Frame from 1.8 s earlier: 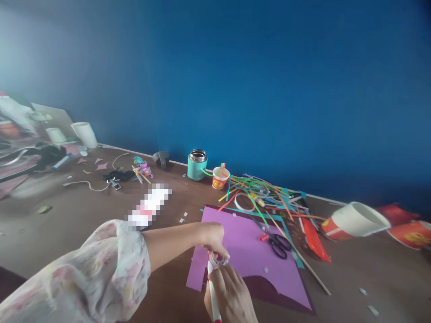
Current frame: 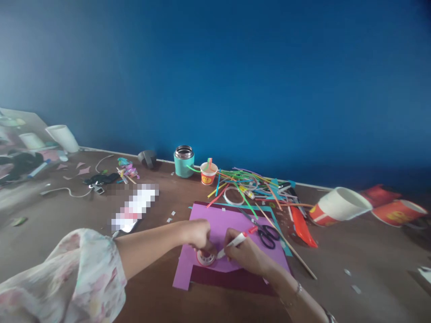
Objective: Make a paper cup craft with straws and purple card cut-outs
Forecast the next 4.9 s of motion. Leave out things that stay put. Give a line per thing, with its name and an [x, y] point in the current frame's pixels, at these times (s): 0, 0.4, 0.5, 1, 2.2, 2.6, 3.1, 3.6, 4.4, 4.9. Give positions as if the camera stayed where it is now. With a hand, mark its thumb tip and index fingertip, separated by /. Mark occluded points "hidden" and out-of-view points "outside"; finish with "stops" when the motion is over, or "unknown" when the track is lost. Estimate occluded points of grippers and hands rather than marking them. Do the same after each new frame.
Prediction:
white marker with red end: [237, 241] [228, 234] [226, 232] [222, 227] [240, 232] [244, 231] [245, 231] [255, 260] [255, 277] [257, 272]
small clear tape roll: [207, 256] [207, 256] [207, 255] [207, 255] [206, 253] [222, 260] [225, 261] stops
left hand: [215, 260]/[203, 253] [215, 258]/[204, 254] [215, 257]/[204, 253] [215, 255]/[204, 253] [208, 264]/[203, 238] [222, 276]/[224, 250] [226, 276]/[225, 250] stops
right hand: [229, 250]/[229, 250] [226, 242]/[224, 243] [224, 240]/[223, 242] [220, 234]/[221, 238] [235, 231]/[235, 237] [239, 231]/[239, 238] [239, 231]/[240, 236] [244, 259]/[246, 266] [242, 268]/[244, 275] [244, 263]/[245, 269]

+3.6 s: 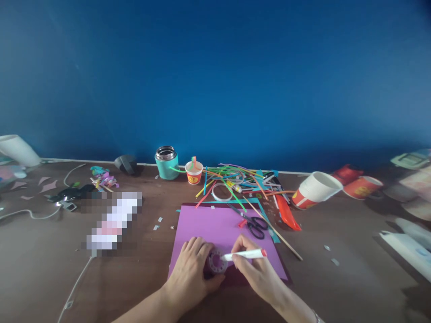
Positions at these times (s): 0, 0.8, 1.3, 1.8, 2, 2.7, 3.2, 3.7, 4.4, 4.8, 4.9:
white marker with red end: [245, 255] [247, 272] [247, 266] [238, 272] [235, 281] [221, 267] [226, 248] [233, 282] [252, 239] stops
small clear tape roll: [218, 261] [218, 264] [218, 263] [216, 262] [215, 262] [213, 263] [217, 264] [215, 261] [227, 259] stops
left hand: [219, 277]/[217, 252] [219, 278]/[217, 252] [218, 277]/[217, 252] [219, 276]/[217, 252] [221, 277]/[217, 253] [217, 274]/[215, 257] [219, 276]/[217, 256] [220, 276]/[217, 254] [229, 276]/[226, 251] [230, 271]/[226, 246] [230, 271]/[226, 246]
right hand: [235, 255]/[237, 262] [234, 265]/[236, 272] [235, 260]/[236, 265] [229, 265]/[228, 270] [229, 269]/[225, 274] [223, 266]/[216, 262] [223, 254]/[224, 257] [228, 270]/[225, 274] [248, 240]/[249, 242] stops

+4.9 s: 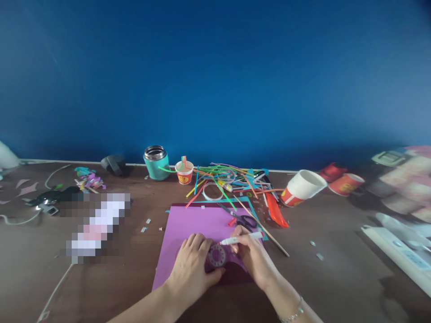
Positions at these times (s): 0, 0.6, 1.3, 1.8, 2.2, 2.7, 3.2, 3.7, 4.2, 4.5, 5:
white marker with red end: [240, 239] [241, 239] [246, 249] [235, 277] [228, 288] [220, 238] [238, 273] [252, 231] [250, 235] [239, 236] [227, 235]
small clear tape roll: [217, 256] [219, 258] [220, 258] [217, 257] [215, 256] [218, 261] [217, 257] [219, 257] [197, 221] [187, 221] [180, 216]
left hand: [219, 270]/[215, 245] [221, 275]/[217, 247] [222, 272]/[217, 249] [223, 267]/[217, 251] [214, 265]/[216, 252] [220, 270]/[215, 253] [224, 271]/[217, 251] [221, 270]/[216, 249] [200, 222]/[199, 220] [191, 224]/[190, 214] [180, 218]/[182, 216]
right hand: [236, 240]/[239, 242] [236, 239]/[238, 241] [236, 247]/[237, 253] [230, 267]/[226, 271] [228, 272]/[218, 270] [220, 245]/[222, 247] [229, 265]/[227, 270] [246, 230]/[249, 239] [246, 231]/[245, 233] [242, 234]/[235, 231] [219, 226]/[217, 234]

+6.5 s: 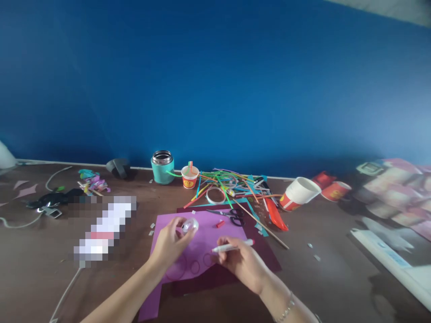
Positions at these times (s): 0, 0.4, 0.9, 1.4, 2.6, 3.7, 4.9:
white marker with red end: [233, 246] [236, 235] [238, 251] [236, 251] [235, 245] [238, 248] [242, 252]
right hand: [232, 231]/[226, 238] [228, 228]/[223, 232] [225, 242]/[237, 253] [224, 245]/[234, 254] [223, 238]/[232, 249] [227, 240]/[236, 250] [229, 244]/[241, 252]

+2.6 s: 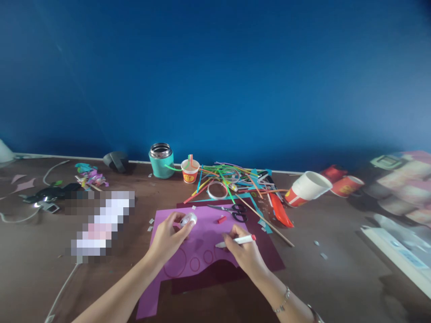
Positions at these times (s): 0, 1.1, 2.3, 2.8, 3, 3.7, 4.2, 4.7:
white marker with red end: [236, 241] [240, 244] [244, 249] [239, 249] [240, 248] [240, 241] [240, 242] [242, 244]
right hand: [224, 234]/[233, 245] [229, 237]/[238, 247] [230, 241]/[242, 250] [228, 244]/[239, 251] [228, 243]/[238, 251] [230, 233]/[238, 245] [230, 234]/[238, 245] [233, 237]/[242, 246]

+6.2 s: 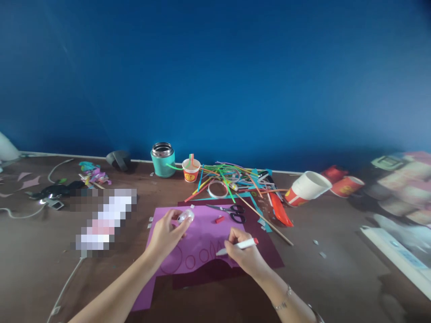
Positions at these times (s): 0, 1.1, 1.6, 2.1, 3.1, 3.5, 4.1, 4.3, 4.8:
white marker with red end: [237, 247] [234, 245] [236, 247] [236, 248] [242, 241] stops
right hand: [224, 243]/[234, 249] [222, 240]/[232, 248] [225, 243]/[234, 249] [225, 245]/[233, 250] [231, 238]/[238, 244] stops

